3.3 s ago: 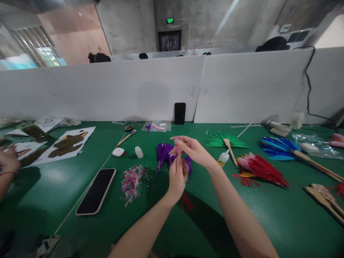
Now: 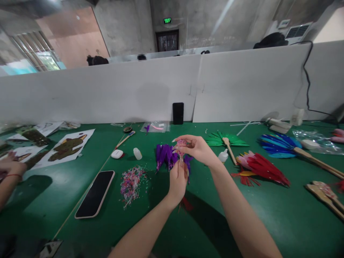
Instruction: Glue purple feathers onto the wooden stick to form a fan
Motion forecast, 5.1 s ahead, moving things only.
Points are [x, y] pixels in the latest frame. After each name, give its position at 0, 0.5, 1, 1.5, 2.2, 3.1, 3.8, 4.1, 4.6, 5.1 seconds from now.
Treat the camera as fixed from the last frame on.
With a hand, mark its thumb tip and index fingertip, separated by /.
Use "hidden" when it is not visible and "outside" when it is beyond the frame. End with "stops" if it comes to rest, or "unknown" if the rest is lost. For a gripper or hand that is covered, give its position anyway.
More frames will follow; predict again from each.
right hand: [178, 148]/[174, 142] [179, 136]/[176, 143] [185, 145]/[177, 141] [178, 146]/[178, 145] [181, 147]/[178, 145] [182, 148]/[179, 147] [183, 146]/[176, 140] [176, 145]/[175, 145] [173, 143]/[178, 148] [183, 147]/[176, 143]

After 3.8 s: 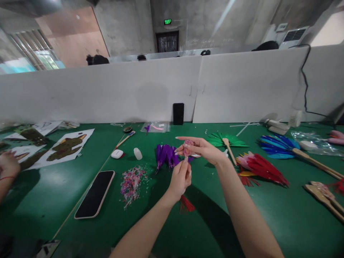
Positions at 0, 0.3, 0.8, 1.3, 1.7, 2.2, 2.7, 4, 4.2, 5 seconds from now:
wooden stick with pink head and red tassel: [186, 163] [184, 164] [184, 163] [184, 163] [184, 163] [181, 159] [182, 160] [179, 158] [179, 158] [186, 188]
right hand: [185, 146]/[177, 140] [178, 145]/[177, 146] [174, 143]/[179, 148] [184, 147]/[177, 143] [178, 144]/[177, 145] [188, 132]/[182, 136] [184, 143]/[185, 151] [142, 192]/[144, 195] [132, 185]/[139, 187] [183, 159]/[179, 154]

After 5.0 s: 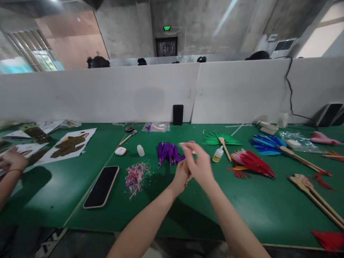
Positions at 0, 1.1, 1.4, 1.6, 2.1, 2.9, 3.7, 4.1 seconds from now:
wooden stick with pink head and red tassel: [188, 174] [205, 194] [205, 191] stops
small glue bottle with yellow label: [218, 154] [218, 154] [218, 154] [218, 154] [217, 159] [198, 158] [206, 158] [204, 156]
right hand: [185, 151]/[181, 147] [202, 173]/[207, 186] [215, 167]/[213, 173] [213, 160]/[228, 152] [214, 155]/[213, 153] [219, 173]/[225, 150] [217, 153]/[215, 151] [217, 152]/[216, 151]

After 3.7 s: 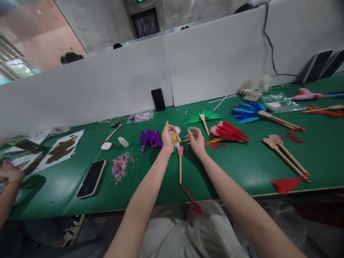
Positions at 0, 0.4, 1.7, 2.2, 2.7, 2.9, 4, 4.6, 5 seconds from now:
left hand: [168, 121]/[174, 130] [162, 119]/[172, 129] [162, 121]/[172, 131] [165, 120]/[173, 130] [177, 122]/[182, 126] [176, 124]/[182, 125] [187, 143]/[189, 131] stops
right hand: [188, 131]/[190, 129] [189, 130]/[190, 129] [187, 132]/[185, 132] [178, 142]/[182, 131] [177, 142]/[177, 136] [181, 138]/[180, 135] [181, 141]/[179, 133] stops

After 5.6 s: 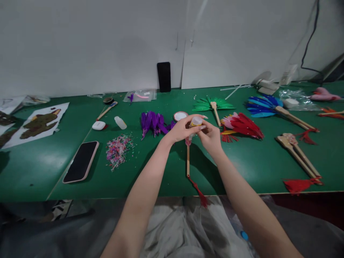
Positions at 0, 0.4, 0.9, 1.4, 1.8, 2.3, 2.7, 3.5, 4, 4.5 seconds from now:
small glue bottle with yellow label: [195, 124] [195, 123] [195, 120] [196, 121] [194, 125] [193, 125] [189, 123] [187, 127] stops
left hand: [204, 128]/[207, 119] [204, 127]/[207, 118] [203, 125]/[207, 115] [205, 126]/[209, 113] [205, 124]/[207, 119] [203, 122]/[201, 120] [197, 117]/[194, 115] [195, 120]/[190, 119] [196, 123]/[189, 119] [193, 121]/[188, 118]
right hand: [193, 128]/[192, 120] [193, 127]/[191, 120] [193, 124]/[192, 117] [194, 127]/[194, 117] [193, 129]/[193, 125] [189, 133]/[190, 124] [195, 127]/[194, 128] [182, 171]/[176, 158] stops

